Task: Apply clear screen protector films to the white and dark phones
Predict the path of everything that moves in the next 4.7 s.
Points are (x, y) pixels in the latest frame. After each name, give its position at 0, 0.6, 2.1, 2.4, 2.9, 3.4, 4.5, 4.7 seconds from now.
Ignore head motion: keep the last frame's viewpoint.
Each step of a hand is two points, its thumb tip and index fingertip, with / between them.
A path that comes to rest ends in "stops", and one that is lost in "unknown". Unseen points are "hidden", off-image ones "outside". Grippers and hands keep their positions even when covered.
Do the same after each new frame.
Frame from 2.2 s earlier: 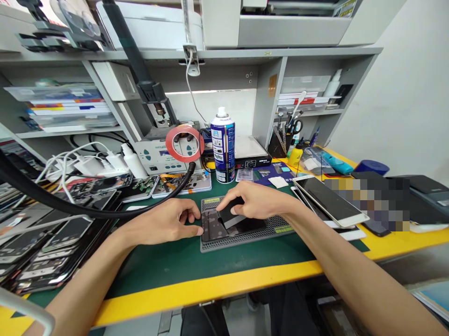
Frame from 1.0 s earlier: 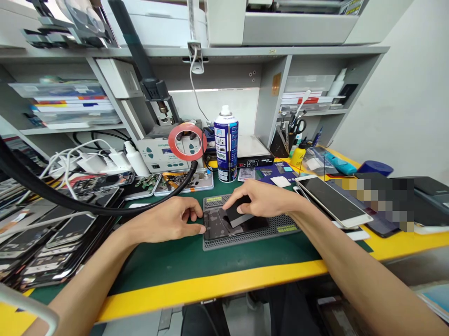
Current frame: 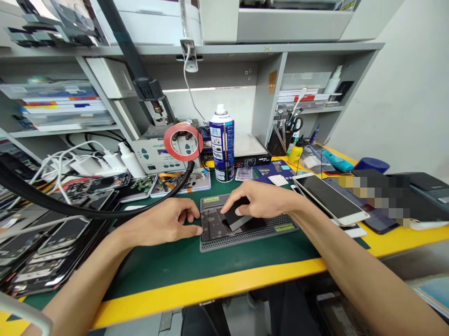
black squeegee with gray felt edge: (236, 214) (245, 219) (234, 203) (220, 207) (217, 205) (213, 209) (214, 219) (214, 218)
left hand: (204, 229)/(198, 223) (206, 227)/(198, 222) (204, 227)/(197, 223) (203, 230)/(196, 224) (201, 230)/(196, 225) (201, 231)/(195, 225) (197, 233)/(192, 225) (196, 234)/(190, 226)
right hand: (241, 211)/(223, 216) (245, 214)/(227, 219) (238, 202)/(224, 195) (224, 204)/(210, 208) (221, 203)/(205, 205) (219, 208)/(202, 208) (220, 223)/(209, 227) (220, 220)/(210, 225)

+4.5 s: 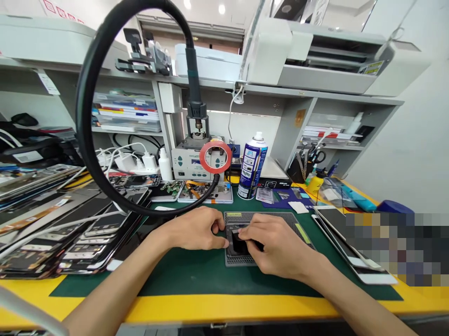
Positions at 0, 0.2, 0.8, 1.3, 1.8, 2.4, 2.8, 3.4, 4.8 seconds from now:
black squeegee with gray felt edge: (243, 233) (243, 232) (245, 232) (242, 234) (245, 230) (274, 211) (273, 234) (267, 234) (274, 221)
left hand: (229, 244)/(221, 235) (228, 245)/(220, 236) (227, 245)/(221, 235) (227, 244)/(221, 235) (228, 245)/(222, 235) (239, 220)/(230, 216) (265, 236)/(263, 209) (256, 240)/(267, 236) (276, 226)/(274, 225)
right hand: (249, 239)/(238, 240) (250, 236)/(239, 239) (249, 234)/(239, 235) (246, 235)/(234, 236) (247, 229)/(235, 226) (275, 207)/(262, 203) (276, 227)/(261, 222) (281, 195)/(275, 196) (271, 199)/(270, 197)

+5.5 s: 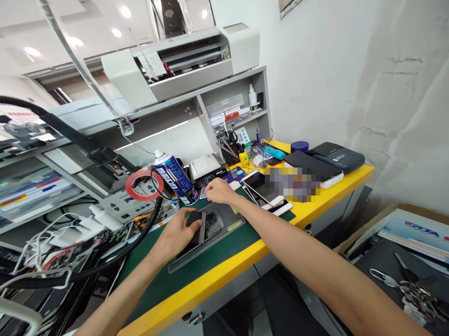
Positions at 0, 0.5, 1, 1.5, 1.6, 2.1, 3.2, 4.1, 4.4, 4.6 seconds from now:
black squeegee with gray felt edge: (196, 227) (201, 221) (206, 218) (195, 221) (196, 228) (197, 232) (202, 223) (207, 219) stops
left hand: (203, 218)/(196, 212) (207, 215)/(200, 208) (211, 213)/(204, 208) (202, 210)/(197, 209) (202, 214)/(199, 221) (199, 240)/(201, 227) (204, 231)/(209, 224) (209, 228)/(213, 221) stops

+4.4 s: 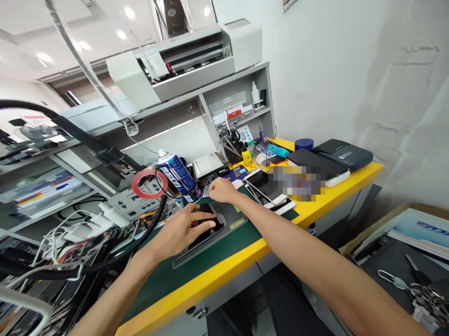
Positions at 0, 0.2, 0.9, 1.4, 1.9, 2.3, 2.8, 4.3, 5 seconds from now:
black squeegee with gray felt edge: (210, 217) (211, 216) (193, 227) (193, 223) (199, 224) (205, 219) (198, 217) (203, 219) (186, 215)
left hand: (213, 224)/(217, 219) (214, 223)/(218, 218) (196, 233)/(200, 227) (198, 230)/(201, 224) (203, 231)/(206, 226) (210, 228)/(214, 223) (201, 226)/(205, 221) (209, 230)/(212, 224) (189, 229)/(193, 216)

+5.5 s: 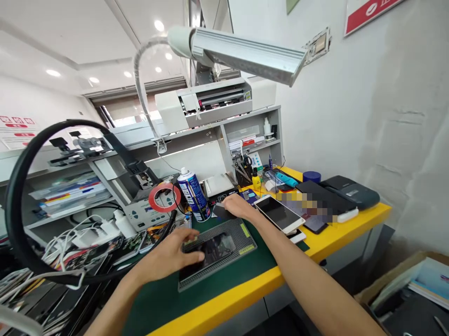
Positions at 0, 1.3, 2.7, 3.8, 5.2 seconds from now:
dark smartphone: (207, 257) (189, 240) (184, 243) (187, 251) (188, 256)
black squeegee with gray felt edge: (192, 245) hidden hidden hidden (231, 222)
small white wipe: hidden (225, 211) (160, 241) (178, 220) (166, 239)
left hand: (203, 252)/(202, 233) (181, 220)/(190, 220) (171, 219)/(177, 224) (172, 220)/(190, 232) (178, 219)/(185, 226)
right hand: (218, 208)/(220, 206) (191, 230)/(201, 235) (175, 237)/(178, 241) (190, 218)/(194, 222) (176, 245)/(177, 246)

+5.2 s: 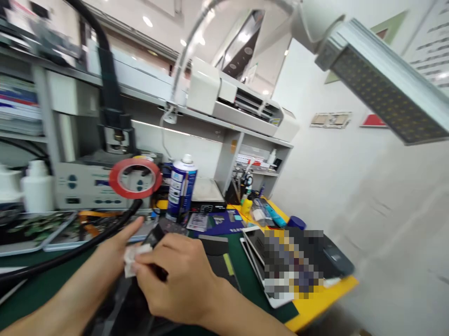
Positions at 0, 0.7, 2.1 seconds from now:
dark smartphone: (140, 285) (121, 295) (131, 259)
small white wipe: (136, 259) (80, 293) (44, 326)
left hand: (152, 219)/(158, 235) (139, 217)/(131, 254) (124, 211)/(151, 227)
right hand: (138, 268)/(135, 268) (121, 286)/(104, 289) (99, 312)/(75, 321)

